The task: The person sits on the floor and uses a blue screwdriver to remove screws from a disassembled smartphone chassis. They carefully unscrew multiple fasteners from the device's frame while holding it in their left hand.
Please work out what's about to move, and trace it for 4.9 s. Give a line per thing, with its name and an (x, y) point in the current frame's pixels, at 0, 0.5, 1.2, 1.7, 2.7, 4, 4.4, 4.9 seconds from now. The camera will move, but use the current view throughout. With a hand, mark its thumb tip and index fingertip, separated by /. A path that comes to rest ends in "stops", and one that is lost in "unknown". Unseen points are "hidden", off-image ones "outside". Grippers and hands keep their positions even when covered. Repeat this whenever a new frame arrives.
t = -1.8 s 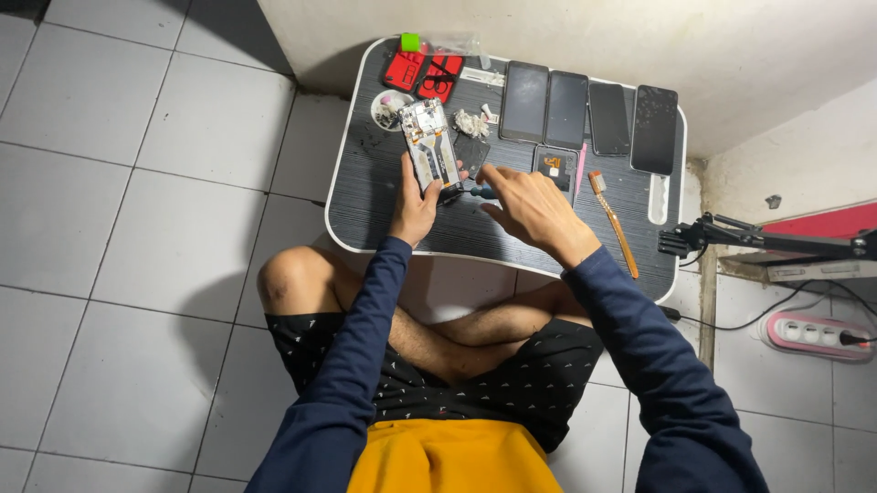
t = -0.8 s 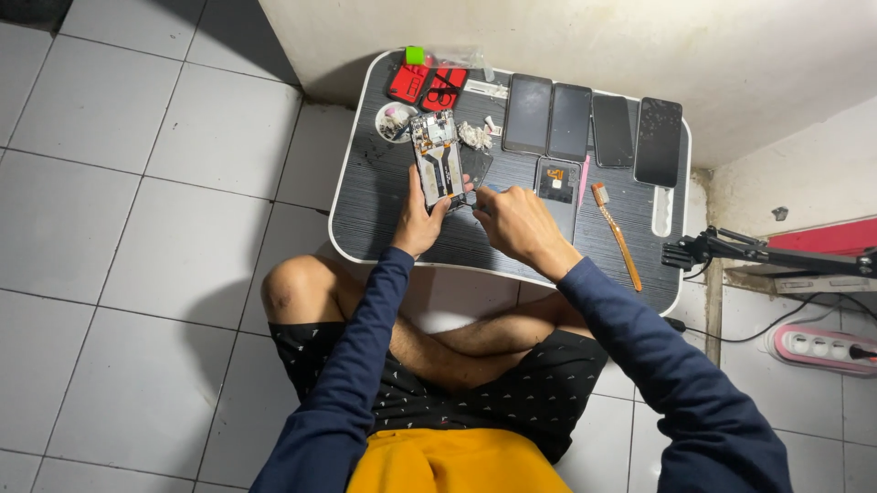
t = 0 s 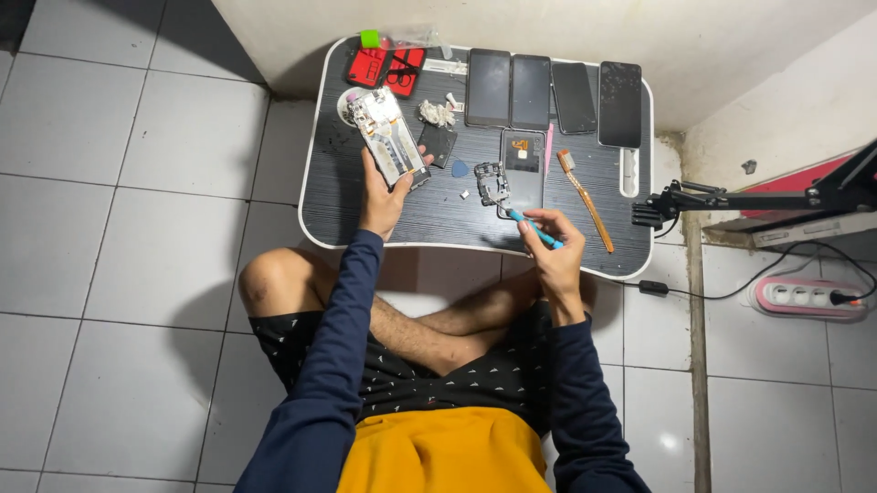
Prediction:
disassembled smartphone chassis: (391, 138) (390, 139) (391, 140) (393, 141) (413, 149) stops
blue screwdriver: (528, 225) (486, 215) (485, 217) (488, 219) (491, 217) (491, 203) stops
left hand: (409, 173)/(378, 133) (408, 174)/(378, 134) (410, 172)/(379, 133) (412, 175)/(381, 134) (433, 188)/(398, 143) (430, 181)/(402, 135) stops
right hand: (520, 221)/(525, 212) (476, 215)/(484, 210) (475, 217)/(483, 212) (480, 215)/(487, 213) (484, 213)/(490, 211) (486, 203)/(493, 198) stops

